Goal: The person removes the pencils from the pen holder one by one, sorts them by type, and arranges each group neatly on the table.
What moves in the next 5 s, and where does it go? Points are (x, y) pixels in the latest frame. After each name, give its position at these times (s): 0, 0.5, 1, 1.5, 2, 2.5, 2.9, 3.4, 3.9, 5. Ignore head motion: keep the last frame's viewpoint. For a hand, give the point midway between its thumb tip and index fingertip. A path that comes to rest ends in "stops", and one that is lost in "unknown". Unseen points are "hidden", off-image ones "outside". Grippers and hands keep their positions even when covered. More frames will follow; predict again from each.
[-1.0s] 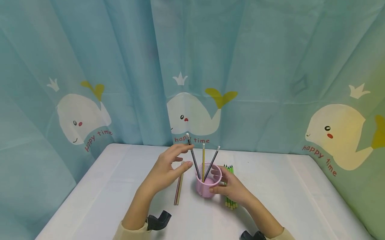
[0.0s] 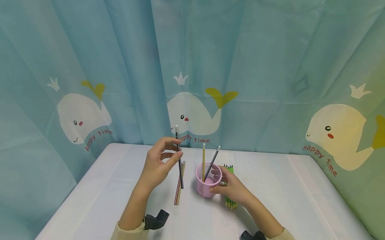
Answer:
dark striped pencil with white eraser: (179, 157) (176, 157) (173, 158) (172, 162) (172, 168) (172, 172) (173, 176) (173, 178) (174, 180) (177, 183)
left hand: (181, 149) (177, 150) (175, 146) (174, 148) (175, 153) (175, 158) (176, 161) (176, 165) (176, 166) (182, 160)

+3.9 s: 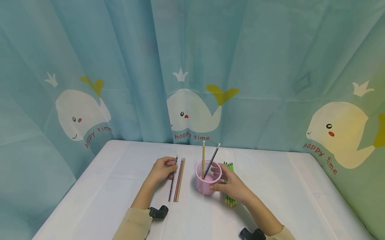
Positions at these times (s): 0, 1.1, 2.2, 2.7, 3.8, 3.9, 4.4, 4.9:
left hand: (176, 163) (181, 158) (200, 162) (206, 166) (206, 167) (206, 167) (205, 164) (203, 162)

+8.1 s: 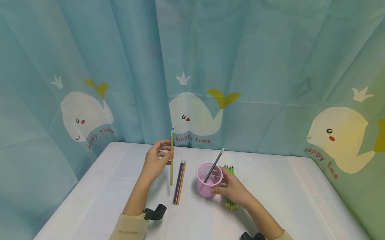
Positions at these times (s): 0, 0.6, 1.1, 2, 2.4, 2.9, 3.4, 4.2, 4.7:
yellow striped pencil with white eraser: (172, 158) (171, 165) (171, 170) (172, 176) (173, 178) (173, 180) stops
left hand: (172, 147) (172, 153) (173, 157) (175, 165) (176, 168) (177, 170) (176, 170) (180, 161) (193, 160)

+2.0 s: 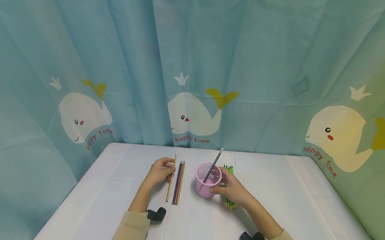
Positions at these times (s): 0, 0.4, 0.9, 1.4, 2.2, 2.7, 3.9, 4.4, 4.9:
dark striped pencil with white eraser: (213, 165) (213, 165) (213, 165) (213, 165) (213, 165) (213, 165) (212, 166) (206, 164) (204, 166)
left hand: (174, 166) (175, 168) (176, 170) (175, 170) (179, 161) (192, 160) (217, 175) (212, 172) (211, 170)

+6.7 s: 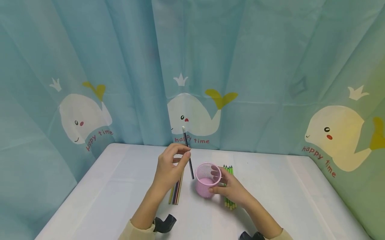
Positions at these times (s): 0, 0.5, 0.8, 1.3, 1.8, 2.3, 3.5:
dark striped pencil with white eraser: (188, 153) (183, 157) (181, 158) (177, 158) (171, 159) (168, 163) (167, 176)
left hand: (190, 153) (185, 153) (183, 153) (178, 147) (173, 148) (171, 152) (169, 165)

